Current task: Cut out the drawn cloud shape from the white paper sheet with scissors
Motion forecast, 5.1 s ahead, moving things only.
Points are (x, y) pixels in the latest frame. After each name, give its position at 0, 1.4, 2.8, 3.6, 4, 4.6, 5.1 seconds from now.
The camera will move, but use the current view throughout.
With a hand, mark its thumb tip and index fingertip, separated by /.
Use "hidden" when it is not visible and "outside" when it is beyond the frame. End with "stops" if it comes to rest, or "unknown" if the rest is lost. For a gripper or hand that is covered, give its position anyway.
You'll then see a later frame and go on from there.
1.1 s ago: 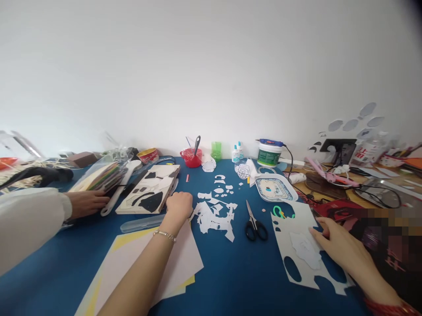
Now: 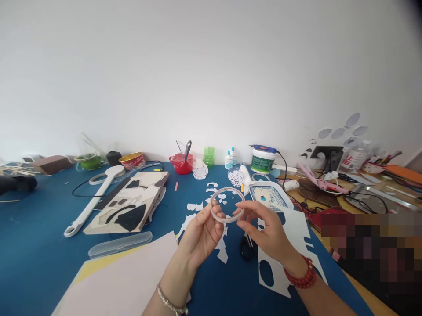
roll of white double-sided tape: (228, 205) (225, 213) (224, 214) (243, 224) (236, 220) (239, 220) (240, 218)
left hand: (216, 205)/(216, 204) (235, 222)/(237, 228) (237, 221)/(239, 226) (256, 234)/(259, 229) (246, 226)/(247, 239) (244, 224)/(250, 233) (244, 223)/(249, 239)
right hand: (239, 220)/(236, 206) (241, 218)/(236, 215) (241, 218)/(237, 212) (259, 218)/(257, 224) (259, 217)/(255, 220) (264, 217)/(260, 217) (260, 206)/(263, 215)

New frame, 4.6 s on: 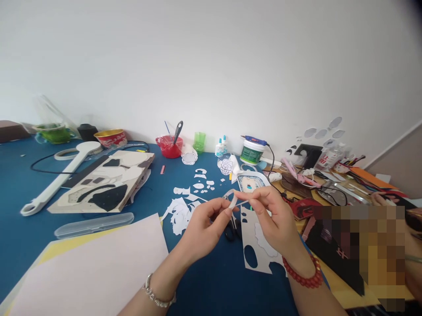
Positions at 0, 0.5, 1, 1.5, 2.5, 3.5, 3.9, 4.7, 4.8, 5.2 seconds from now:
roll of white double-sided tape: (229, 202) (230, 200) (227, 207) (223, 205) (189, 190) (149, 191) stops
white paper cloud cutout: hidden hidden (266, 238) (266, 238) (266, 238) (266, 238) (263, 241) (231, 215) (242, 216) (237, 213)
short strip of white tape: (243, 203) (239, 200) (235, 194) (232, 193) (268, 210) (319, 226) (315, 236) (250, 179) (247, 174) hidden
left hand: (233, 207)/(237, 216) (232, 206)/(235, 221) (233, 204)/(238, 210) (232, 202)/(239, 203) (202, 199)/(205, 210) (263, 238)/(257, 231) (271, 224)/(263, 214) (242, 205)/(246, 208) (242, 202)/(246, 204) (234, 198)/(237, 202)
right hand: (252, 201)/(249, 201) (250, 190)/(252, 199) (244, 181)/(245, 190) (246, 181)/(248, 188) (282, 211)/(277, 215) (346, 235)/(337, 236) (346, 248)/(337, 248) (239, 195)/(241, 177) (239, 192)/(242, 171) (236, 197)/(228, 179)

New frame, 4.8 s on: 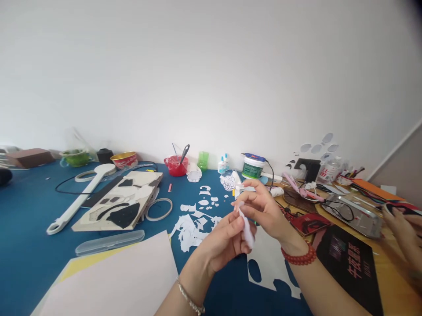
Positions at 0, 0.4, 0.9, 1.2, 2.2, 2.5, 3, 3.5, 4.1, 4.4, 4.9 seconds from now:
white paper cloud cutout: (246, 228) (242, 227) (230, 221) (233, 226) (237, 232) stops
short strip of white tape: (247, 189) hidden hidden hidden (238, 231) (238, 231) (239, 231) (237, 231) (237, 230) (237, 230) hidden
left hand: (244, 214)/(249, 217) (238, 211)/(241, 216) (224, 214)/(231, 215) (227, 218)/(235, 221) (231, 221)/(239, 225) (231, 221)/(239, 225) (232, 221)/(239, 225) (233, 220)/(239, 222) (241, 230)/(240, 222) stops
right hand: (242, 205)/(243, 187) (240, 211)/(231, 194) (244, 208)/(247, 215) (238, 216)/(244, 223) (237, 217)/(240, 222) stops

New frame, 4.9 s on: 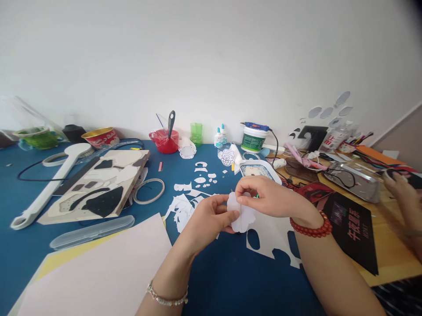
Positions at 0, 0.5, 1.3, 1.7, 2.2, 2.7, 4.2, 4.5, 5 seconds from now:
white paper cloud cutout: (241, 212) (241, 212) (241, 212) (238, 210) (234, 204) (236, 206) (237, 195) (236, 202) (234, 204)
left hand: (244, 213)/(241, 200) (244, 214)/(242, 200) (243, 215)/(242, 200) (241, 214)/(240, 199) (236, 206)/(224, 181) (234, 208)/(225, 179) (246, 213)/(237, 187) (245, 205)/(235, 197) (241, 204)/(228, 192)
right hand: (240, 197)/(242, 202) (241, 198)/(242, 203) (240, 197)/(242, 203) (237, 196)/(238, 202) (239, 180)/(236, 169) (228, 199)/(241, 203) (236, 183)/(232, 195) (233, 187)/(241, 203) (230, 191)/(235, 203)

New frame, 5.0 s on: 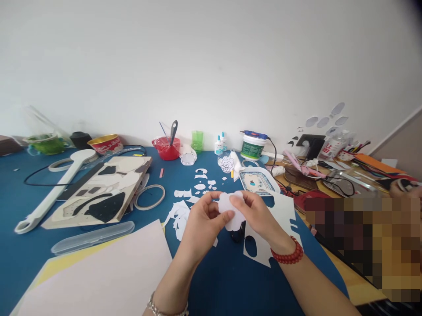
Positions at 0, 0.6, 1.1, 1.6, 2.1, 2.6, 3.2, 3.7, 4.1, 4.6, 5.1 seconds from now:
white paper cloud cutout: (232, 211) (222, 197) (221, 204) (225, 202) (229, 202) (228, 197) stops
left hand: (239, 211)/(227, 199) (226, 199)/(215, 189) (222, 196)/(221, 202) (222, 195)/(222, 205) (224, 201)/(227, 204) (224, 202)/(229, 210) (225, 205)/(229, 208) (226, 206)/(230, 208) stops
right hand: (229, 197)/(234, 210) (222, 213)/(226, 218) (223, 219)/(226, 222) (228, 218)/(230, 221) (237, 200)/(239, 197) (234, 200)/(230, 200) (236, 201)/(230, 200) (237, 201)/(230, 202) stops

